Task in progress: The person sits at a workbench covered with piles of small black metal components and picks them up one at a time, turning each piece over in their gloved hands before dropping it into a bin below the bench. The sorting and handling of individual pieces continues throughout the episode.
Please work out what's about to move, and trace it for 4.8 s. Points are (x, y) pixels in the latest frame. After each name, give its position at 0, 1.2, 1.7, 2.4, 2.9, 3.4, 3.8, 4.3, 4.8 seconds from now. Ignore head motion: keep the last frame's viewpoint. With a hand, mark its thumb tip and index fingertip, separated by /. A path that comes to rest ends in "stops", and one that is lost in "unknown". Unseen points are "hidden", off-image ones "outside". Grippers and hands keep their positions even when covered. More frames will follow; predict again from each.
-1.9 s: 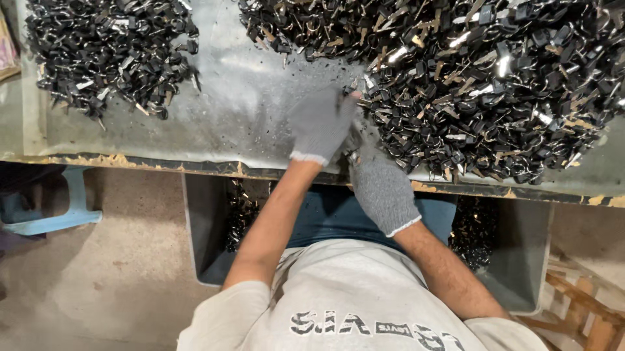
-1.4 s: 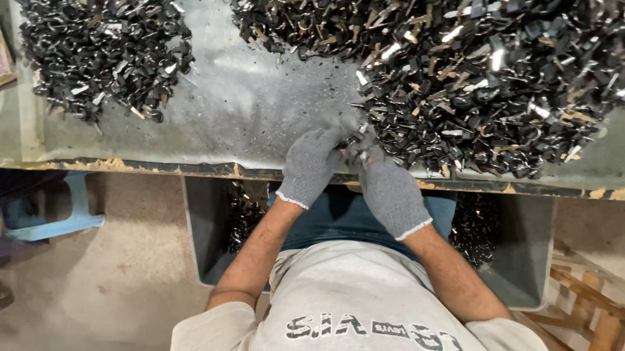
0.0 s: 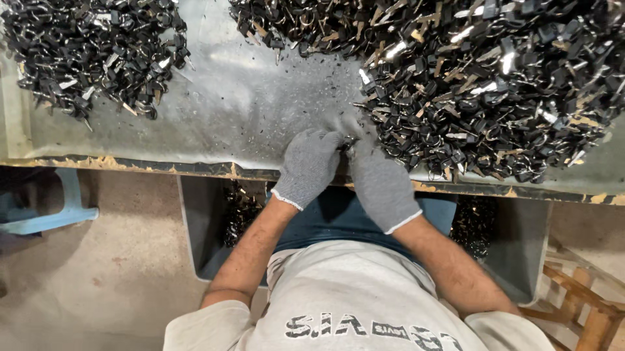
small metal hand tool: hidden hidden hidden (349, 151) (357, 162) (358, 156) (354, 158) (368, 150) hidden
black-headed keys on ring: (347, 143) (346, 145) (346, 149) (345, 140) (342, 146) (349, 147) (211, 85) hidden hidden
left hand: (337, 154)/(338, 142) (335, 155)/(342, 138) (333, 160)/(340, 141) (332, 155)/(337, 139) (335, 158)/(334, 147) (335, 165)/(340, 151) (325, 111)/(327, 104) (345, 155)/(360, 133) (335, 157)/(338, 142)
right hand: (357, 161)/(366, 141) (355, 162)/(359, 128) (359, 168)/(361, 160) (349, 161)/(357, 159) (363, 175)/(365, 144) (354, 169)/(364, 153) (353, 175)/(366, 155) (366, 172)/(378, 159) (360, 160)/(368, 153)

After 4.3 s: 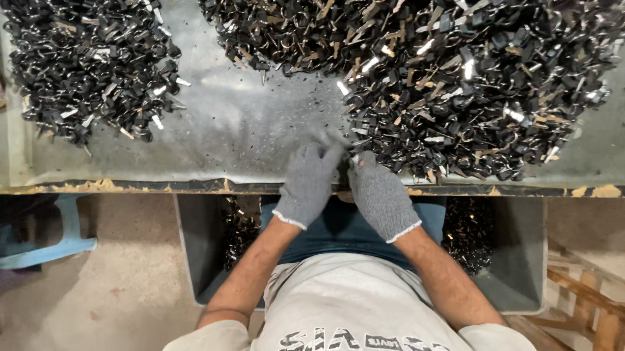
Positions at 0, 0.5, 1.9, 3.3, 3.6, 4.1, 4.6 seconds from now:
small metal hand tool: (355, 160) hidden hidden hidden (343, 174) (343, 163) (341, 163)
black-headed keys on ring: (346, 157) (341, 150) (334, 150) (339, 165) (337, 162) (333, 150) (337, 152)
left hand: (333, 165)/(344, 143) (324, 168)/(326, 153) (324, 170)/(329, 153) (325, 177)/(331, 159) (325, 179)/(326, 157) (325, 151)/(332, 130) (321, 170)/(324, 155)
right hand: (355, 181)/(366, 168) (347, 170)/(355, 162) (338, 190)/(344, 183) (349, 186)/(354, 168) (339, 184)/(344, 176) (346, 178)/(356, 174) (348, 169)/(354, 156)

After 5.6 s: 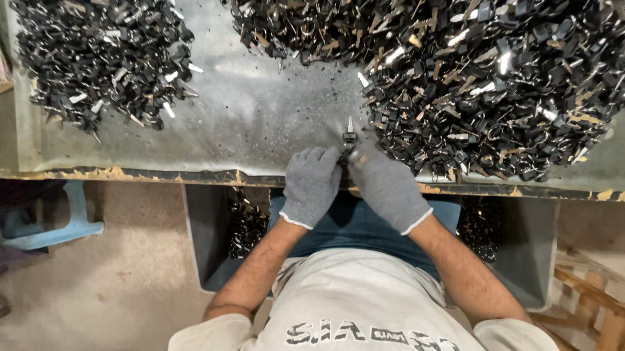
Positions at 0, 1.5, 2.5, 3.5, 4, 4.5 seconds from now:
black-headed keys on ring: hidden (370, 146) (350, 146) (356, 151) (354, 152) (352, 148)
left hand: (337, 167)/(337, 150) (364, 145)/(360, 135) (340, 165)/(340, 150) (343, 164)/(345, 144) (343, 165)/(343, 155) (339, 166)/(349, 148)
right hand: (356, 167)/(358, 150) (361, 183)/(370, 177) (354, 162)/(363, 145) (371, 180)/(375, 157) (364, 168)/(368, 160) (358, 175)/(365, 164)

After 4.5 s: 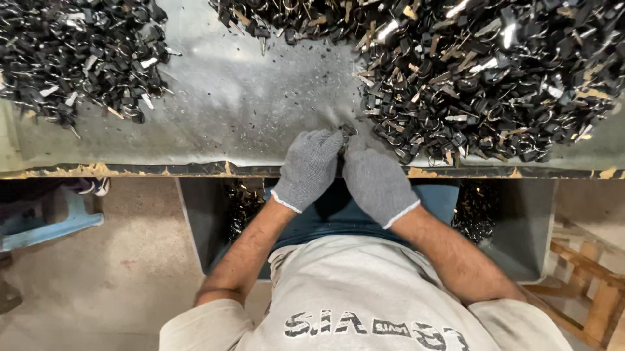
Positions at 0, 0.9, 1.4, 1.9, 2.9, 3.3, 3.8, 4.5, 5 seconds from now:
small metal hand tool: hidden (348, 151) (354, 160) (353, 144) (349, 139) (349, 127) (345, 147) (361, 156) (356, 144)
black-headed keys on ring: hidden hidden hidden hidden hidden hidden hidden (371, 113) (354, 135)
left hand: (332, 152)/(342, 133) (331, 158)/(334, 138) (328, 150)/(341, 125) (330, 146)/(331, 127) (327, 145)/(328, 124) (326, 148)/(326, 123) (332, 156)/(331, 145) (362, 130)/(367, 112) (350, 145)/(342, 133)
right hand: (352, 161)/(359, 149) (349, 162)/(353, 142) (351, 171)/(355, 145) (350, 166)/(364, 138) (351, 148)/(361, 145) (347, 151)/(349, 146) (347, 161)/(353, 136) (359, 169)/(370, 150) (358, 166)/(371, 157)

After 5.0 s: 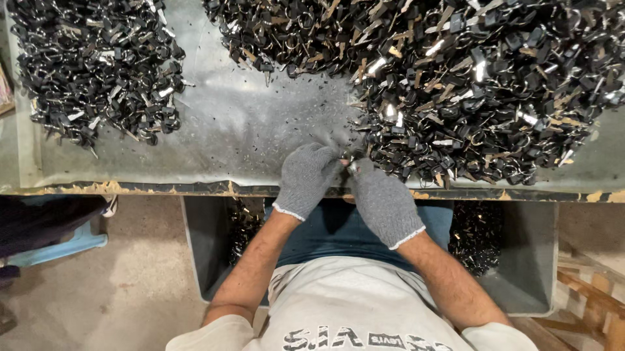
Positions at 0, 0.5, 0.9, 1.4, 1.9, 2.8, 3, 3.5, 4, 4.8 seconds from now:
black-headed keys on ring: (350, 158) (336, 161) (341, 160) (343, 160) (345, 160) (343, 166) (339, 158) hidden hidden hidden
left hand: (346, 167)/(339, 156) (331, 171)/(329, 157) (331, 172)/(331, 158) (333, 171)/(334, 159) (332, 175)/(336, 158) (333, 179)/(331, 173) (339, 186)/(332, 180) (337, 158)/(334, 131) (330, 167)/(329, 157) (326, 175)/(330, 155)
right hand: (354, 188)/(366, 179) (350, 181)/(358, 170) (353, 182)/(358, 173) (354, 175)/(361, 169) (345, 191)/(354, 175) (354, 179)/(362, 169) (348, 184)/(355, 173) (355, 184)/(368, 173) (355, 175)/(357, 161) (344, 181)/(346, 168)

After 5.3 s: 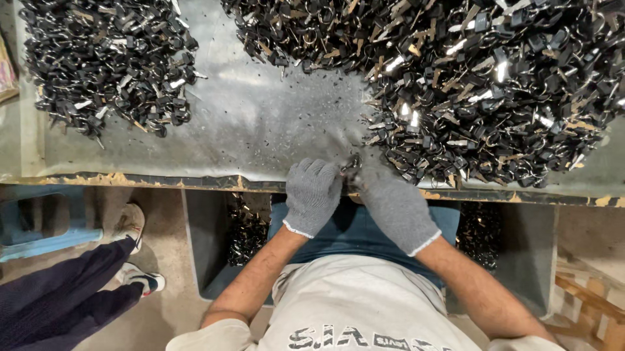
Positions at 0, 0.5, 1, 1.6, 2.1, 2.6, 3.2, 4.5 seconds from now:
small metal hand tool: hidden (362, 166) (365, 179) (367, 165) hidden hidden (355, 167) (360, 165)
black-headed keys on ring: hidden hidden (372, 133) (357, 149) (361, 149) (356, 155) (355, 146) (357, 155)
left hand: (339, 178)/(337, 172) (332, 163)/(327, 160) (364, 143)/(370, 120) (341, 161)/(344, 143) (345, 169)/(349, 151) (345, 169)/(348, 154) (341, 170)/(346, 149) (343, 176)/(346, 164)
right hand: (365, 190)/(371, 169) (364, 181)/(374, 163) (367, 192)/(373, 177) (368, 178)/(376, 160) (366, 178)/(374, 161) (363, 181)/(374, 156) (354, 179)/(360, 173) (361, 180)/(369, 166)

